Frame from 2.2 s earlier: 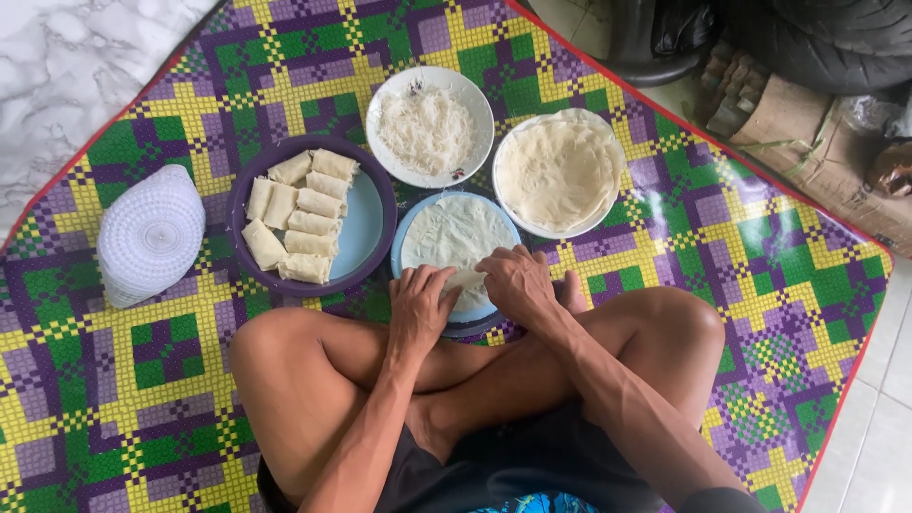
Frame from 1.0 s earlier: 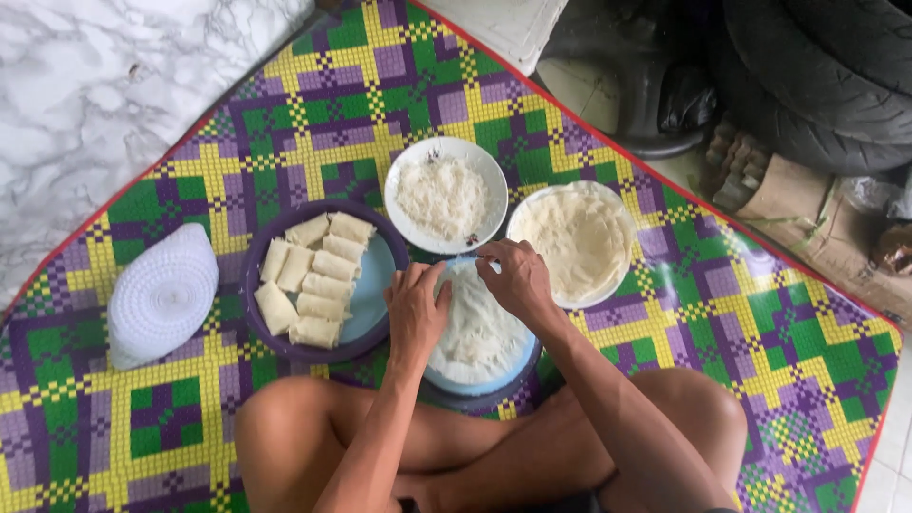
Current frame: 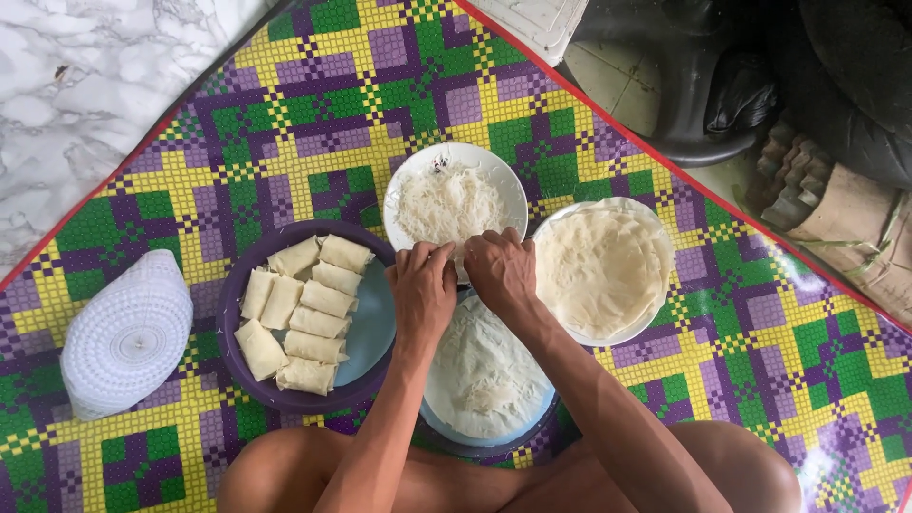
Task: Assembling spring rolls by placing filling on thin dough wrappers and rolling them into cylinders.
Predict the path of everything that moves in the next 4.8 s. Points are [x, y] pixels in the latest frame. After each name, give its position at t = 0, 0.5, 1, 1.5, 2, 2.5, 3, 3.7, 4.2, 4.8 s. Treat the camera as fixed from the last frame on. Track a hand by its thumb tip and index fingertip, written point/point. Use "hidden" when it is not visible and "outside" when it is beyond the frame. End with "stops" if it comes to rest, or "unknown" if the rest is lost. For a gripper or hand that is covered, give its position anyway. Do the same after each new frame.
thin round dough wrapper with filling: [482, 369] [482, 369] [468, 367] [469, 376] [471, 372] [469, 371] [470, 370] [472, 386] stops
left hand: [451, 258]/[453, 247] [444, 293]/[449, 276] [451, 403]/[455, 386] [458, 417]/[464, 393] [450, 408]/[458, 387] [471, 406]/[460, 382] [465, 405]/[458, 384] [463, 406]/[459, 376] [469, 405]/[460, 400] [470, 407]/[454, 405]
right hand: [467, 252]/[472, 256] [485, 274]/[483, 270] [491, 386]/[482, 381] [466, 403]/[473, 391] [504, 395]/[489, 376] [488, 399]/[484, 376] [507, 386]/[495, 375] [492, 399]/[491, 397] [494, 396]/[484, 388] [495, 386]/[487, 376]

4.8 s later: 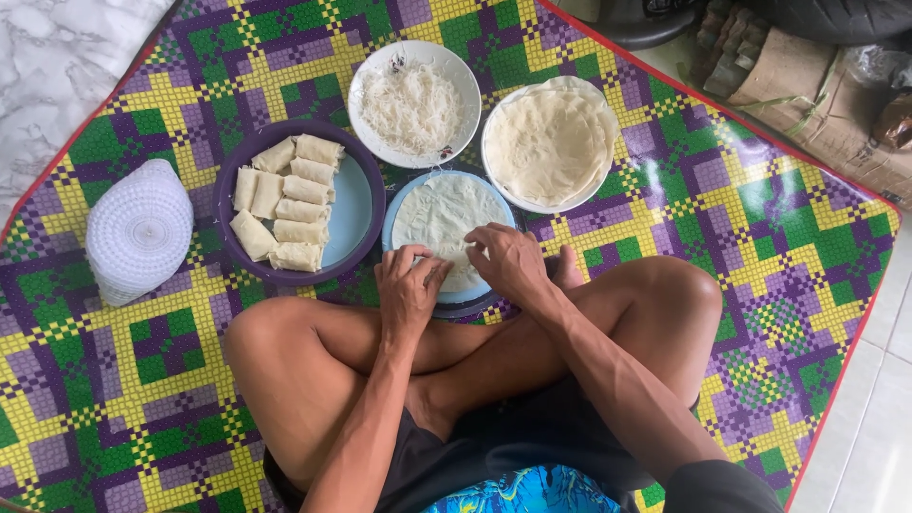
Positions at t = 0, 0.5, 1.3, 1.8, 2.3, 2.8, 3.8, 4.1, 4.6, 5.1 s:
left hand: [455, 264]/[443, 268] [433, 257]/[428, 239] [448, 257]/[453, 242] [448, 257]/[441, 241] [391, 255]/[385, 238] [396, 260]/[378, 243] [395, 266]/[378, 253] [396, 267]/[380, 251] [401, 267]/[388, 243] [398, 258]/[376, 232]
right hand: [476, 251]/[470, 247] [503, 236]/[493, 223] [480, 253]/[472, 240] [491, 234]/[481, 225] [505, 227]/[499, 213] [509, 223]/[507, 210] [463, 241]/[460, 238] [500, 217]/[499, 206] [471, 254]/[444, 240] [461, 258]/[446, 235]

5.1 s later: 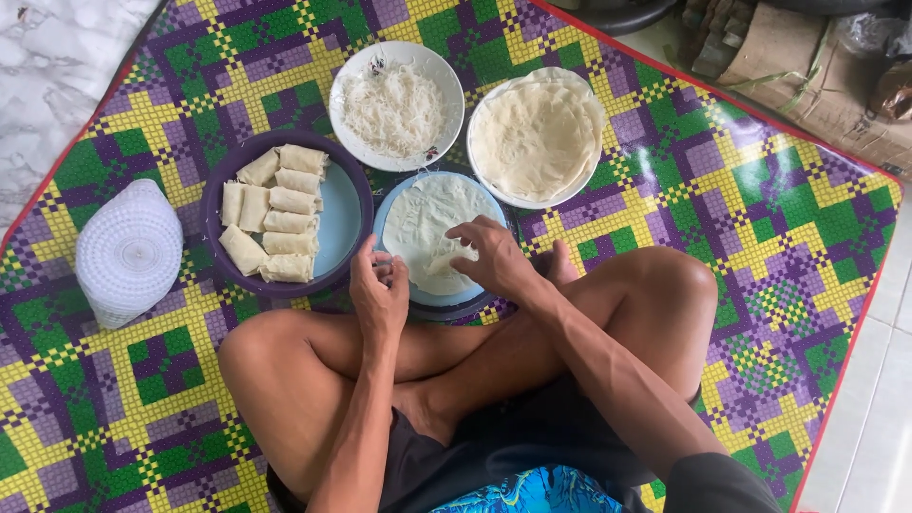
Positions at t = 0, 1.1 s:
right hand: [462, 259]/[445, 236] [501, 228]/[501, 217]

